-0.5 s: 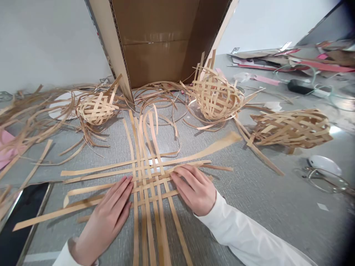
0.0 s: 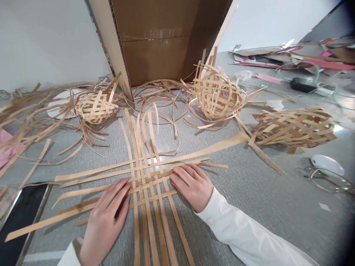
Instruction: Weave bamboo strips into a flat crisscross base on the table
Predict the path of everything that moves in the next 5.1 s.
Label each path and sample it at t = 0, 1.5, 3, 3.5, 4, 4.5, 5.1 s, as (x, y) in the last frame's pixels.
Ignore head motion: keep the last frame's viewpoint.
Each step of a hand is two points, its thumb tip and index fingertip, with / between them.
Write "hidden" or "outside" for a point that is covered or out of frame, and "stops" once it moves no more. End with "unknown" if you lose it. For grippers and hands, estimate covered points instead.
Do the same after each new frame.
left hand: (127, 198)/(133, 184) (127, 200)/(135, 186) (132, 206)/(139, 185) (127, 205)/(138, 185) (128, 205)/(139, 186) (128, 201)/(139, 186) (129, 201)/(140, 184)
right hand: (176, 175)/(172, 178) (168, 179)/(165, 174) (168, 197)/(162, 182) (168, 195)/(161, 187) (165, 193)/(161, 187) (163, 187)/(162, 188) (163, 187)/(162, 188)

